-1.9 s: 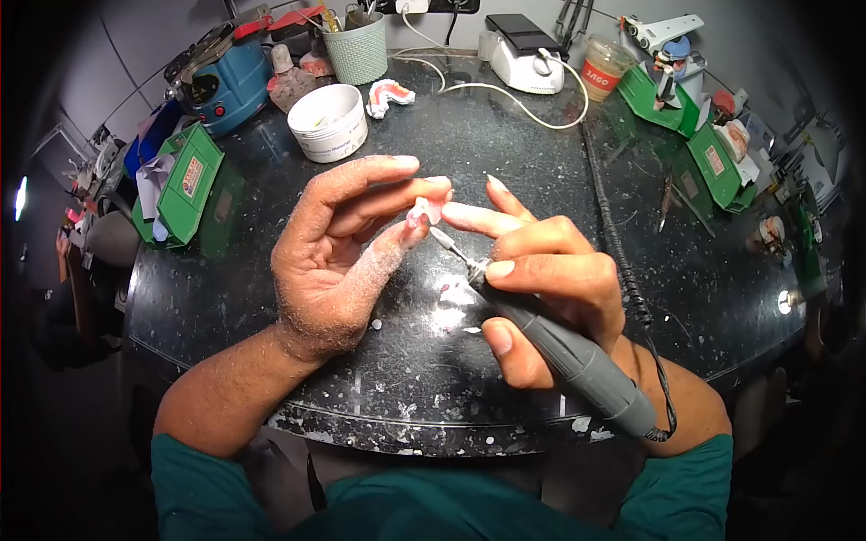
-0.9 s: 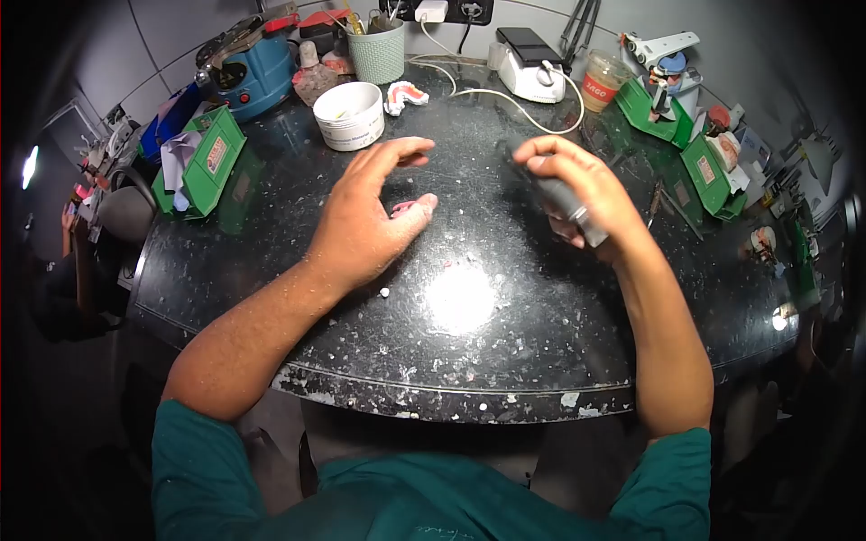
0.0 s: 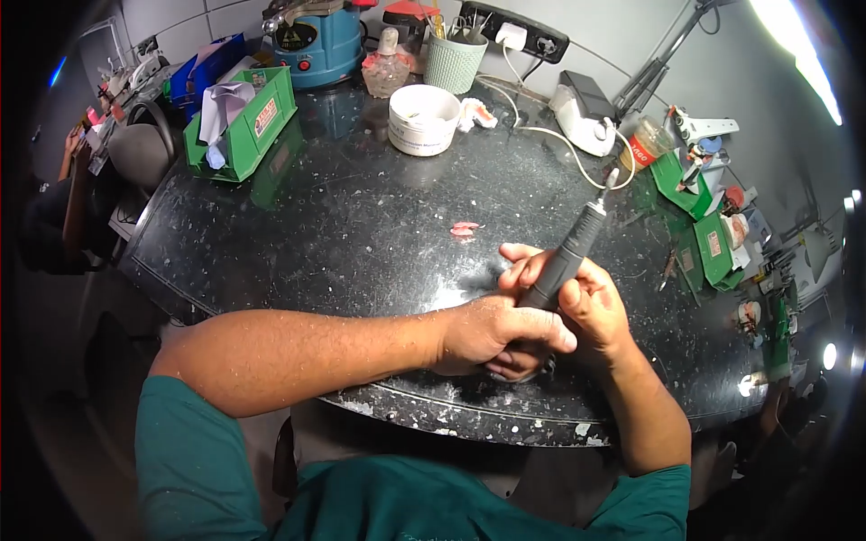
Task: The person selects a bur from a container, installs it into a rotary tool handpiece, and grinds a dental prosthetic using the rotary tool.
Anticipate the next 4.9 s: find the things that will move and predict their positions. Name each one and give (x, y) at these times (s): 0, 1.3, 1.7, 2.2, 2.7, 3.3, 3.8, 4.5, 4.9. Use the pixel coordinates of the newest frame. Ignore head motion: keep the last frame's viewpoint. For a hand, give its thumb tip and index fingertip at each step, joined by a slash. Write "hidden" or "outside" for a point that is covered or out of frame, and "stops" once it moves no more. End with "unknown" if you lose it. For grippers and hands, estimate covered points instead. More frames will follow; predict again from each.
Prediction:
gray rotary tool handpiece: (559, 270) (518, 218) (497, 193) (502, 205) (499, 205) (498, 199) (497, 198) (497, 209) (495, 206)
white round bur container: (424, 119) (579, 185) (534, 375) stops
small white glue bottle: hidden hidden (519, 363) (520, 366) (520, 366) (616, 277) (675, 210) (654, 240) (654, 240)
metal bur with thick tapered head: (610, 183) hidden (552, 434) (584, 276) (600, 248) stops
left hand: (569, 341)/(531, 350) (541, 250)/(520, 273) (531, 236)/(522, 228) (527, 230)/(519, 226) (532, 228)/(517, 223) (532, 228)/(519, 230) stops
right hand: (570, 295)/(519, 267) (600, 230)/(606, 218) (576, 434)/(580, 422) (591, 288)/(600, 283) (585, 278)/(586, 252) (621, 290)/(610, 251) (672, 206)/(678, 210) (680, 251)/(680, 221) (576, 359)/(565, 350)

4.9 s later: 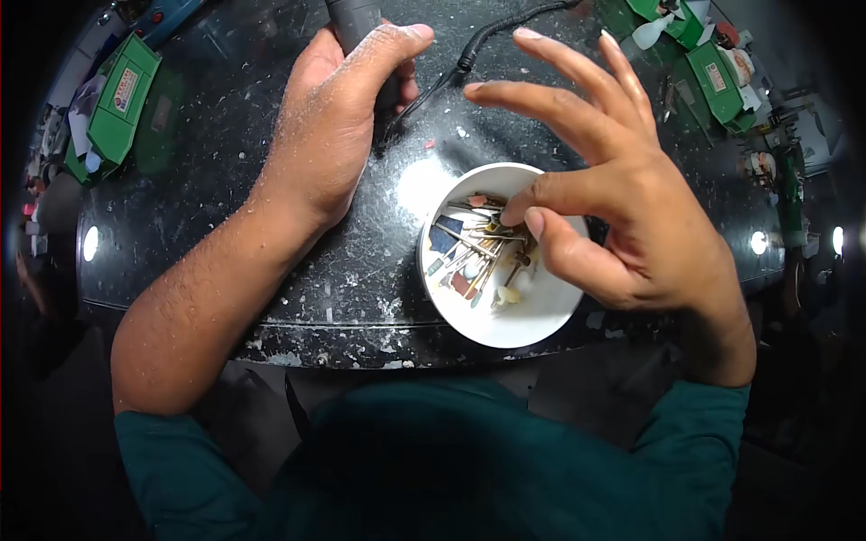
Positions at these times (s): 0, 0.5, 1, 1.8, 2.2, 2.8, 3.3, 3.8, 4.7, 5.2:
gray rotary tool handpiece: (357, 24) (362, 27) (360, 25) (363, 25) (367, 19) (372, 20) stops
left hand: (419, 40)/(412, 47) (422, 43)/(417, 53) (419, 47)/(414, 57) (418, 48)/(416, 55) (412, 35)/(418, 47) (408, 34)/(421, 46) (414, 36)/(422, 46) (420, 40)/(422, 53) (424, 45)/(421, 57) (426, 49)/(424, 63)
right hand: (563, 228)/(543, 215) (575, 237)/(536, 214) (607, 242)/(540, 200) (605, 274)/(544, 251) (595, 256)/(535, 225) (573, 231)/(530, 218) (583, 263)/(530, 237) (573, 247)/(555, 209) (596, 250)/(550, 217) (615, 231)/(564, 201)

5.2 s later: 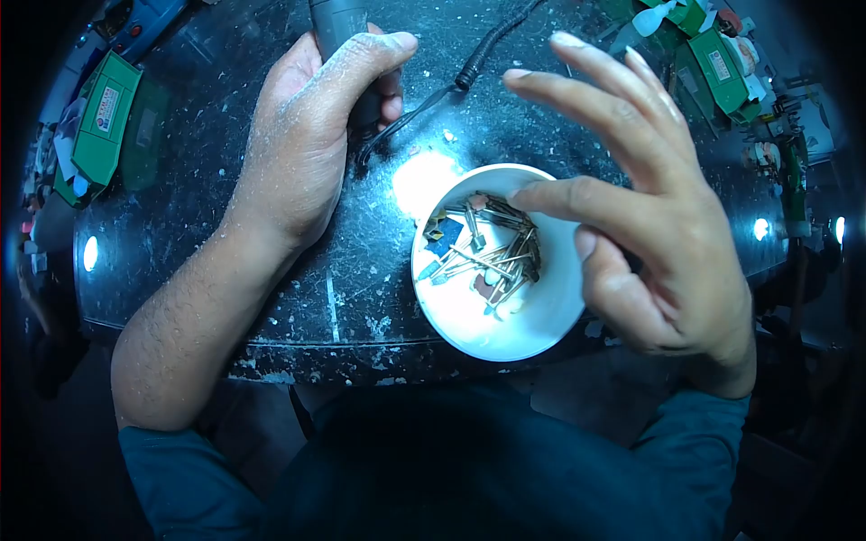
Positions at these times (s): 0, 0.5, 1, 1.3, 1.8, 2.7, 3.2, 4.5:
gray rotary tool handpiece: (341, 27) (342, 31) (344, 30) (344, 28) (345, 27) (381, 18) (395, 21) (405, 0)
white round bur container: (499, 262) (499, 261) (503, 263) (497, 256) (496, 201) (501, 166) (508, 173) (508, 173)
left hand: (398, 50)/(400, 63) (398, 53)/(400, 68) (402, 54)/(401, 75) (405, 52)/(403, 76) (405, 53)/(403, 70) (456, 85)/(418, 88) (461, 101)/(423, 83) (406, 21)/(411, 95)
right hand: (613, 250)/(559, 213) (545, 216)/(537, 212) (534, 220)/(533, 216) (532, 213)/(531, 209) (535, 160)/(539, 164) (512, 121)/(508, 113) (517, 139)/(512, 135) unknown

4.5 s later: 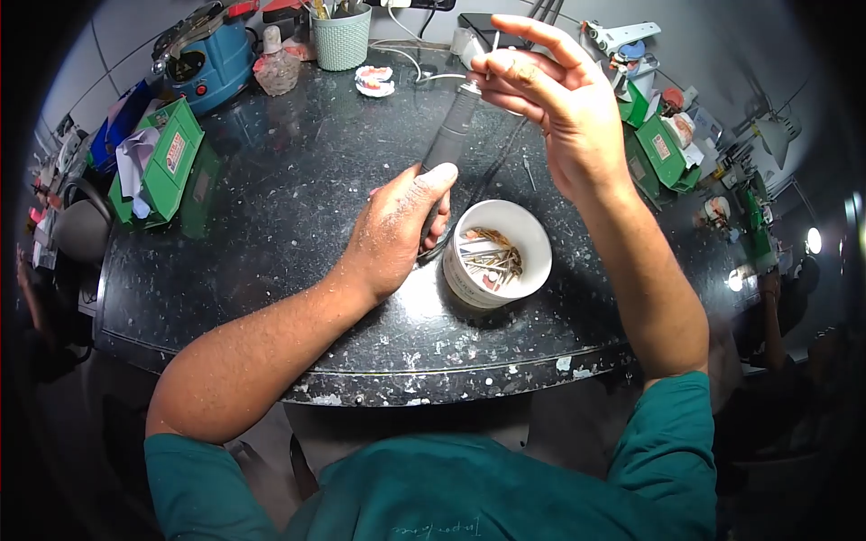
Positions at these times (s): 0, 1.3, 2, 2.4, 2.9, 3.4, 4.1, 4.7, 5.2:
gray rotary tool handpiece: (444, 156) (439, 170) (493, 270) (483, 198) (571, 159) (542, 215) (554, 232) (557, 252) (550, 223)
small pink dental prosthetic: (375, 192) (375, 192) (375, 192) (375, 192) (375, 192) (419, 164) (464, 179) (454, 265) (428, 319)
white round bur container: (497, 254) (510, 281) (327, 126) (269, 135) stops
slender metal bur: (494, 45) (480, 73) (630, 269) (621, 240) (470, 197) (475, 133) (485, 136) (488, 155) (482, 151)
left hand: (446, 171)/(443, 211) (468, 209)/(446, 228) (490, 302)/(472, 283) (446, 216)/(448, 188) (390, 179)/(392, 139) (421, 160)/(418, 154) (454, 192)/(456, 166) (429, 174)/(431, 160) (408, 348)/(408, 298)
right hand: (503, 60)/(500, 31) (499, 254)/(491, 194) (345, 102)/(354, 117) (483, 125)/(515, 240) (540, 170)/(487, 178) (470, 197)/(475, 150) (484, 194)/(499, 160) (491, 243)/(492, 182) (488, 185)/(482, 155)

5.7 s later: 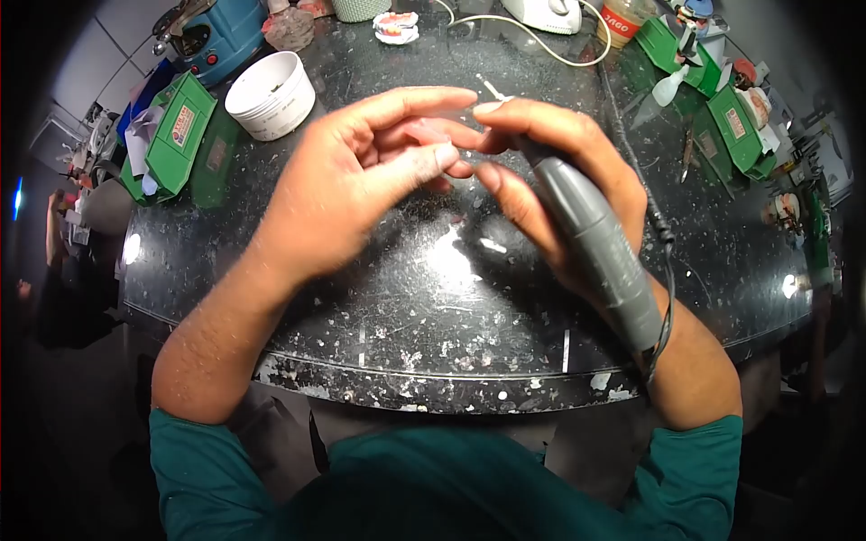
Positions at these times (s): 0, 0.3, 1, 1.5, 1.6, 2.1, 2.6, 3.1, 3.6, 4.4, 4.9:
gray rotary tool handpiece: (591, 233) (581, 249) (606, 255) (602, 271) (600, 271) stops
small pink dental prosthetic: (440, 151) (453, 163) (450, 114) (450, 147) (447, 148) (452, 151) (457, 157) (457, 158) (456, 158) (463, 155) (468, 152)
slender metal bur: (490, 87) (483, 90) (500, 80) (461, 164) (459, 164) stops
left hand: (451, 149)/(471, 99) (450, 195)/(460, 83) (443, 145)/(452, 104) (446, 178)/(448, 131) (446, 179)/(448, 132) (443, 173)/(455, 140) (443, 175)/(458, 145) unknown
right hand: (488, 172)/(495, 112) (478, 192)/(494, 135) (492, 200)/(507, 114) (491, 224)/(514, 165) (489, 224)/(511, 165) (487, 218)/(509, 165) (490, 215)/(509, 167) (487, 220)/(510, 167) (489, 220)/(509, 171) (482, 219)/(504, 164) (482, 217)/(507, 169)

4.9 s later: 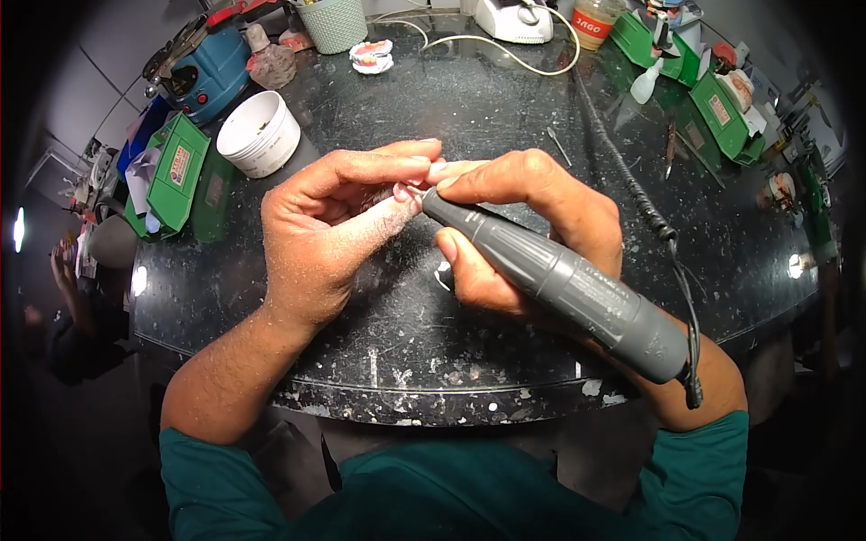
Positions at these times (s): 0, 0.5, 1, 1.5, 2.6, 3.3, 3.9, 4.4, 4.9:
left hand: (407, 205)/(420, 170) (409, 207)/(419, 170) (407, 208)/(420, 170) (404, 215)/(413, 172) (405, 206)/(421, 171) (406, 214)/(402, 176) stops

